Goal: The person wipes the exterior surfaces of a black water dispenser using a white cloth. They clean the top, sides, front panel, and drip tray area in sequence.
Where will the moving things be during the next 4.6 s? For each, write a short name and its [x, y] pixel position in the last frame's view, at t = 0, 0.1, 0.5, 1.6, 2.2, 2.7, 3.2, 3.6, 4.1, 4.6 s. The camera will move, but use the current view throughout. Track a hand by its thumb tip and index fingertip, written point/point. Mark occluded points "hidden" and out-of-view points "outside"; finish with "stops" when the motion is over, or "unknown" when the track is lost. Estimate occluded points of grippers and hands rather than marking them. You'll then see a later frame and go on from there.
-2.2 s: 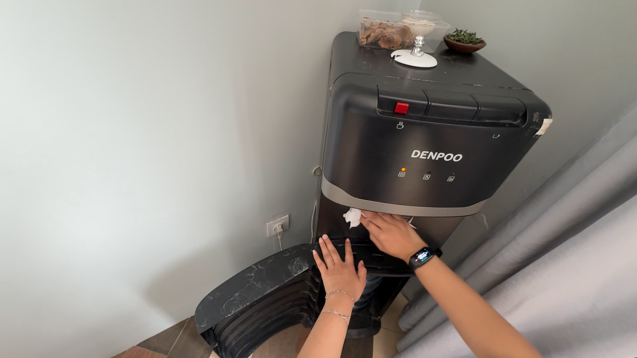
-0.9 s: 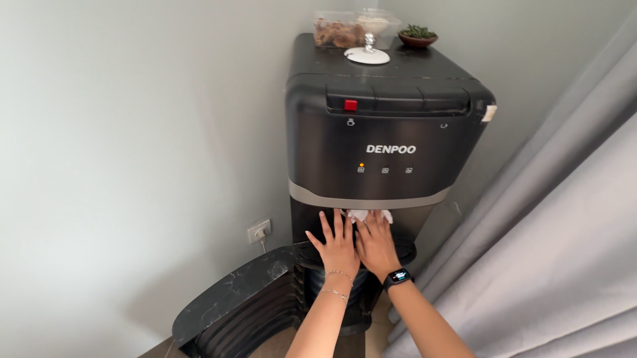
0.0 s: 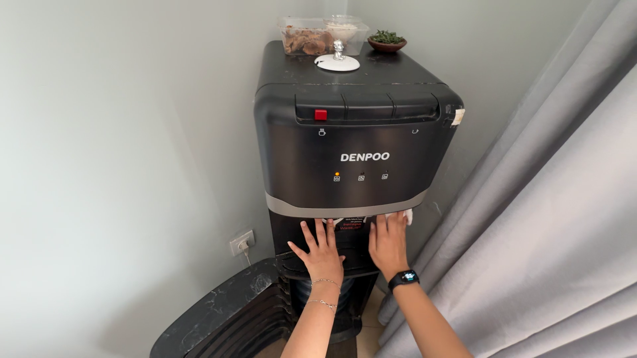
white cloth: [402, 215] [388, 223] [394, 215] [364, 240] [388, 244] [380, 266] [372, 256] [355, 249] [350, 257] [338, 261]
left hand: [343, 258]/[328, 218] [343, 258]/[328, 218] [342, 259]/[328, 218] [322, 267]/[308, 249] [365, 269]/[355, 249] [376, 260]/[355, 237] [365, 265]/[362, 256] [364, 253]/[349, 239] [339, 251]/[340, 250] [324, 260]/[320, 249]
right hand: [374, 228]/[379, 211] [373, 237]/[378, 221] [382, 226]/[377, 215] [376, 252]/[365, 242] [399, 259]/[388, 244] [385, 263]/[378, 257] [379, 251]/[378, 246] [371, 252]/[368, 253] [369, 252]/[365, 255] [352, 255]/[350, 254]

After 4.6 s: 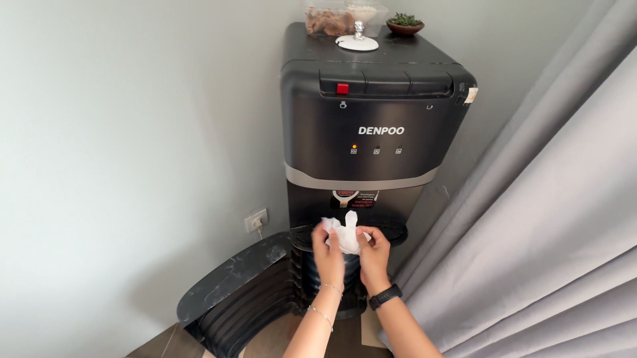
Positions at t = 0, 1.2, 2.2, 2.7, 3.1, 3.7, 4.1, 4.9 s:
white cloth: [344, 235] [329, 234] [329, 241] [360, 225] [324, 227] [340, 232] [377, 235] [384, 230]
left hand: [332, 231]/[328, 222] [288, 228]/[306, 225] [317, 237]/[317, 231] [319, 268]/[308, 233] [314, 275]/[307, 233] stops
right hand: [357, 231]/[355, 229] [332, 239]/[324, 235] [329, 234]/[324, 235] [361, 236]/[357, 218] [331, 243]/[321, 227] [342, 254]/[332, 233] [380, 257]/[370, 232] [388, 247]/[377, 227]

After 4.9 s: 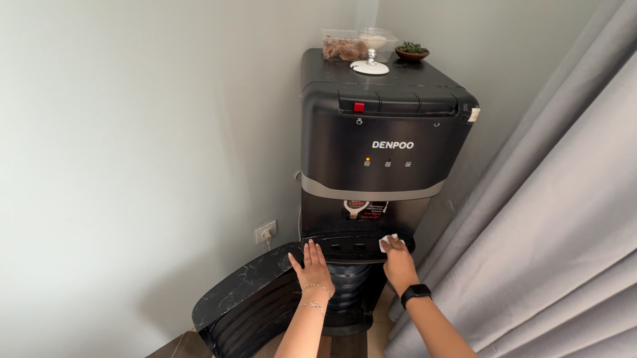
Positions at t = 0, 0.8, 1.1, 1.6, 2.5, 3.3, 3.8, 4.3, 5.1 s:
white cloth: [388, 242] [338, 220] hidden hidden [383, 224] [353, 135] [328, 123] [355, 128] [387, 124]
left hand: [319, 286]/[315, 244] [339, 253]/[318, 233] [340, 248]/[321, 224] [353, 232]/[348, 202] [353, 235]/[353, 212] [354, 193]/[328, 156] [348, 189]/[338, 158] [352, 196]/[330, 158] [369, 180]/[345, 132]
right hand: [393, 258]/[382, 238] [346, 238]/[332, 225] [356, 215]/[344, 198] [390, 219]/[377, 202] [393, 242]/[378, 227] [350, 167]/[340, 142] [322, 158]/[314, 133] [347, 161]/[340, 131] [381, 145]/[381, 119]

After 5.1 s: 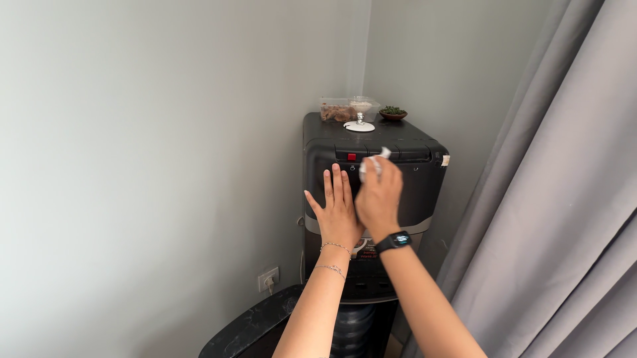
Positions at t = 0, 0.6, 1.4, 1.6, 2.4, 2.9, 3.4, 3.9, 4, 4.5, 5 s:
white cloth: [372, 163] [342, 162] [342, 163] [356, 161] [380, 162] [379, 163] [392, 164] [405, 163] [403, 163] [398, 163] [406, 163]
left hand: [361, 211]/[339, 170] [362, 211]/[349, 175] [358, 201]/[345, 170] [360, 207]/[340, 173] [367, 210]/[341, 171] [364, 210]/[361, 170] [362, 210]/[359, 170] stops
right hand: [368, 180]/[367, 160] [338, 169]/[337, 159] [339, 168]/[339, 160] [354, 168]/[352, 161] [380, 168]/[377, 160] [381, 169]/[377, 162] [392, 170]/[388, 163] [406, 169]/[401, 163] [405, 169]/[401, 164] [402, 173]/[395, 164] [409, 171]/[403, 161]

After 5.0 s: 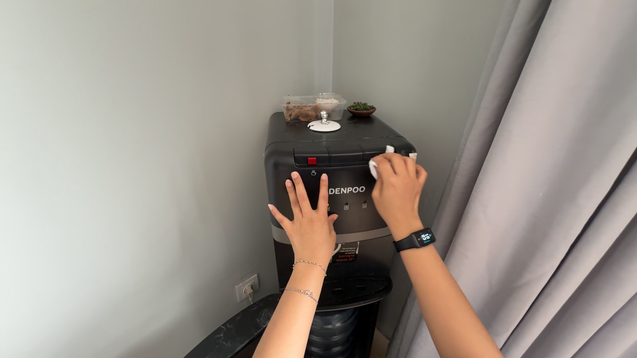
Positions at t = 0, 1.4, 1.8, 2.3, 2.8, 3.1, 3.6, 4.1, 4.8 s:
white cloth: [378, 164] [404, 159] [398, 193] [399, 203] [409, 191] [407, 188] [392, 214] [370, 209] [352, 203]
left hand: [334, 216]/[324, 175] [371, 224]/[383, 184] [371, 224]/[382, 184] [373, 223]/[382, 183] [372, 225]/[383, 184] [374, 225]/[383, 184] [369, 218]/[378, 183] [342, 233]/[314, 194] [339, 238]/[313, 198]
right hand: [382, 173]/[375, 162] [402, 178]/[399, 155] [395, 209]/[392, 186] [396, 217]/[397, 195] [405, 206]/[409, 185] [402, 202]/[404, 182] [384, 230]/[382, 210] [365, 225]/[351, 210] [348, 222]/[333, 207]

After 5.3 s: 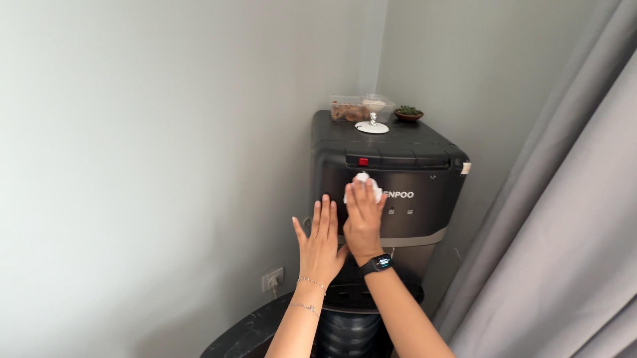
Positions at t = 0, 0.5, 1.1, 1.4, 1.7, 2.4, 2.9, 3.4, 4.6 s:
white cloth: [363, 187] [397, 193] [379, 199] [366, 204] [364, 218] [401, 199] [401, 219] [408, 220] [434, 226]
left hand: [349, 245]/[330, 203] [354, 249]/[329, 204] [358, 256]/[326, 206] [353, 257]/[327, 207] [355, 257]/[326, 206] [360, 251]/[325, 207] [363, 245]/[321, 209] [391, 241]/[371, 202] [391, 236]/[378, 199]
right hand: [355, 206]/[350, 185] [387, 214]/[383, 188] [373, 219]/[364, 196] [362, 224]/[352, 203] [356, 243]/[346, 222] [393, 221]/[384, 200] [395, 234]/[386, 214] [395, 234]/[393, 215] [426, 235]/[433, 214]

